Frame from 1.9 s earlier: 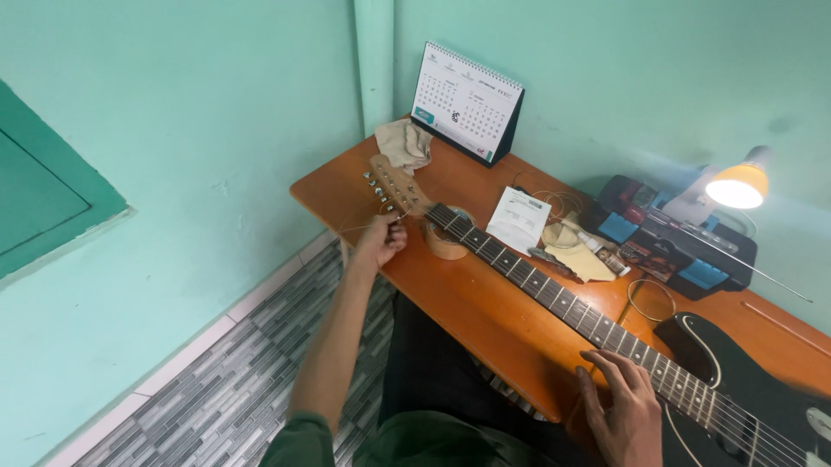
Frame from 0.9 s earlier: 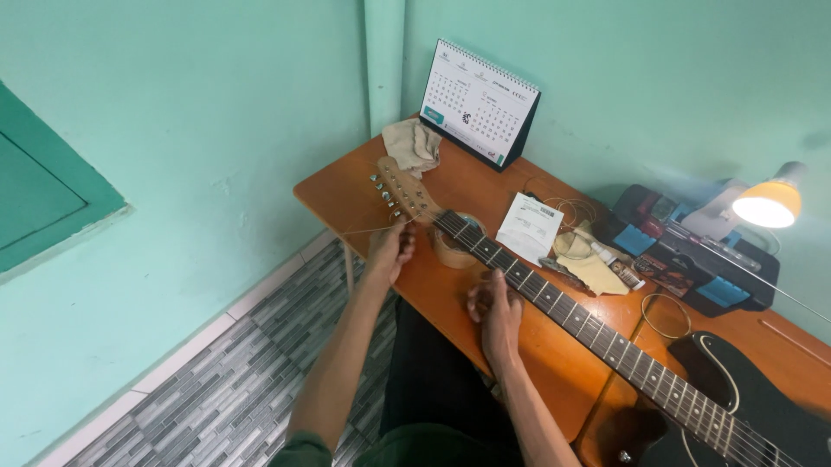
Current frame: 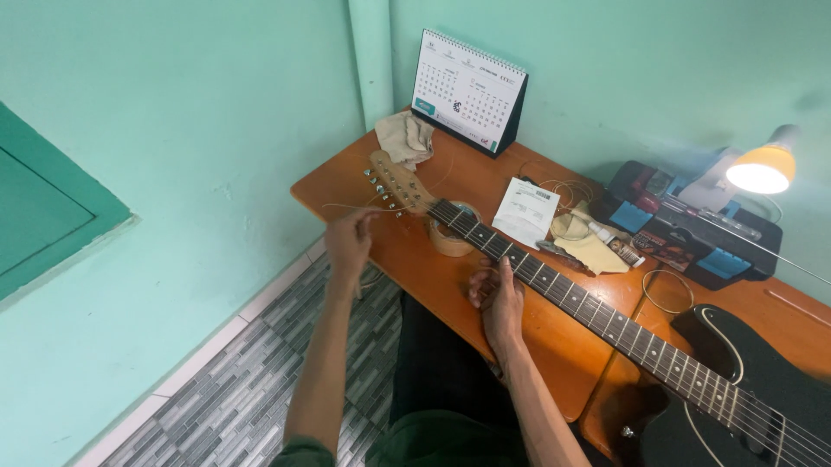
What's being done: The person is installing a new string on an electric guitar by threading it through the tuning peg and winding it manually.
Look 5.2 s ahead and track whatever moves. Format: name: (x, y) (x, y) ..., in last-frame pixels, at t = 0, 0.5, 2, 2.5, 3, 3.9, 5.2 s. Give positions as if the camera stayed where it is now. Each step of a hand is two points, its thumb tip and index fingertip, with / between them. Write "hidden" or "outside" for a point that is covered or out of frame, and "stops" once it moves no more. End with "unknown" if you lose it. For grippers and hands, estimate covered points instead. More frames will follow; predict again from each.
left hand: (367, 218)/(376, 209) (392, 213)/(401, 235) (398, 218)/(399, 215) (397, 205)/(395, 218) (387, 207)/(396, 222) (398, 211)/(398, 229) (402, 211)/(401, 228)

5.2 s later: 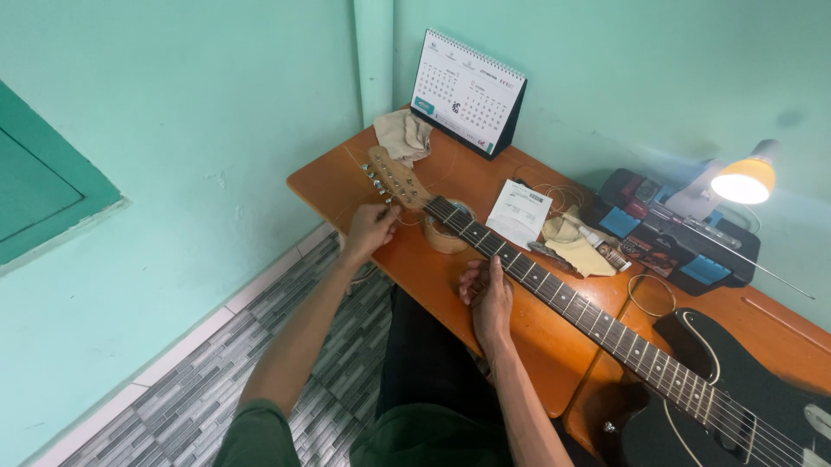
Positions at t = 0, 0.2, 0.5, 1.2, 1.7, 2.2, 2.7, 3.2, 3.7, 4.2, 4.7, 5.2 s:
left hand: (400, 207)/(398, 224) (387, 227)/(390, 214) (397, 203)/(399, 223) (393, 206)/(389, 226) (398, 201)/(398, 215) (393, 205)/(395, 217) (398, 214)/(395, 212) (401, 205)/(397, 214) (402, 207)/(400, 221) (396, 203)/(398, 225) (399, 212)/(397, 223) (394, 206)/(393, 218)
right hand: (498, 258)/(469, 265) (499, 257)/(470, 265) (498, 257)/(468, 265) (436, 268)/(447, 259) (436, 243)/(418, 204) (434, 244)/(420, 203) (433, 244)/(420, 203) (434, 243)/(422, 202) (444, 253)/(427, 207) (454, 259)/(434, 209) (456, 253)/(439, 211) (459, 252)/(442, 213)

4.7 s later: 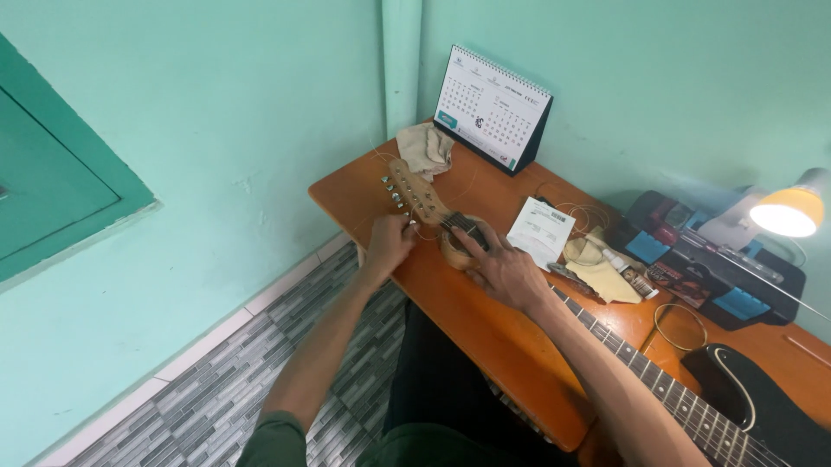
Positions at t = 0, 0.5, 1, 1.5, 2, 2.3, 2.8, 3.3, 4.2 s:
left hand: (417, 226)/(413, 236) (411, 219)/(410, 231) (418, 230)/(413, 243) (416, 215)/(430, 236) (405, 244)/(406, 237) (413, 220)/(411, 230) (417, 231)/(404, 243) (404, 240)/(404, 229) (417, 216)/(413, 233)

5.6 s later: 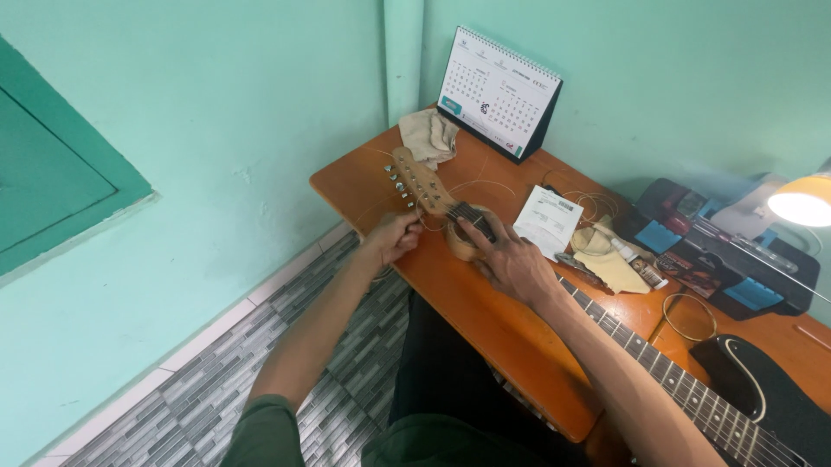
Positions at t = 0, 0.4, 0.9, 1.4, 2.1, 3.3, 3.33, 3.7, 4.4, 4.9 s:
left hand: (425, 207)/(418, 222) (415, 205)/(417, 227) (418, 219)/(409, 223) (411, 225)/(411, 220) (424, 210)/(420, 221) (438, 213)/(440, 206) (438, 212)/(441, 205) (436, 206)/(435, 206) (430, 204)/(433, 207) (429, 199)/(426, 207)

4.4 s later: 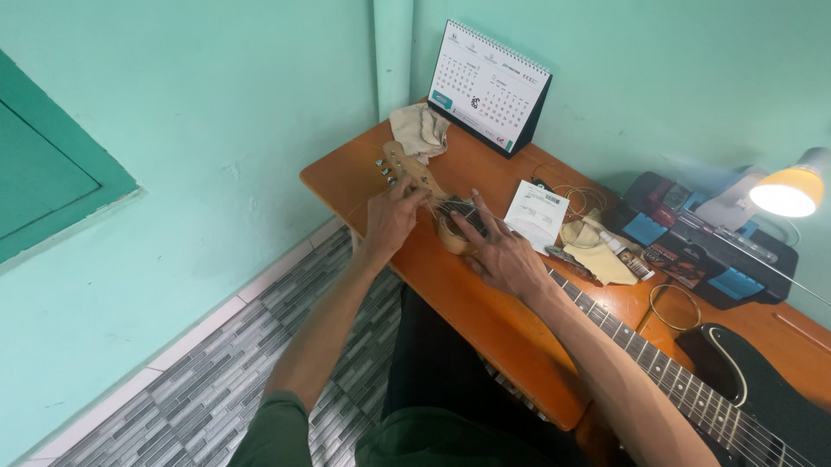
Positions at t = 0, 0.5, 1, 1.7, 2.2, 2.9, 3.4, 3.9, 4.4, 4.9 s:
left hand: (423, 198)/(426, 201) (421, 193)/(419, 201) (432, 201)/(426, 202) (440, 195)/(438, 196) (438, 233)/(463, 228) (391, 214)/(396, 212) (414, 202)/(413, 213) stops
right hand: (472, 261)/(453, 216) (472, 262)/(454, 215) (470, 259)/(454, 214) (471, 260)/(454, 214) (472, 259)/(456, 213) (471, 254)/(466, 203) (473, 237)/(485, 234) (475, 244)/(496, 240) (480, 240)/(485, 247) (487, 230)/(498, 251)

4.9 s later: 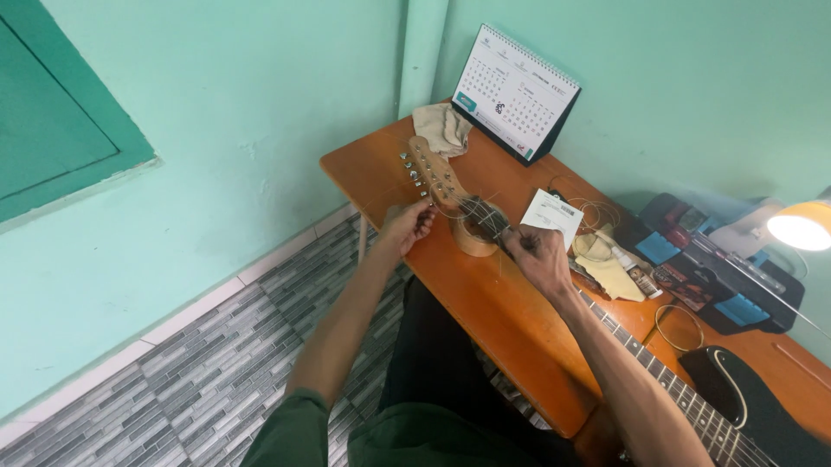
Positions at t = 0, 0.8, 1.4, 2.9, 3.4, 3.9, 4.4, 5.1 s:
left hand: (432, 197)/(434, 210) (429, 200)/(429, 211) (430, 211)/(423, 222) (433, 206)/(429, 215) (429, 198)/(431, 220) (411, 220)/(417, 207) (431, 207)/(423, 216) (432, 199)/(421, 210)
right hand: (506, 234)/(514, 256) (505, 253)/(515, 262) stops

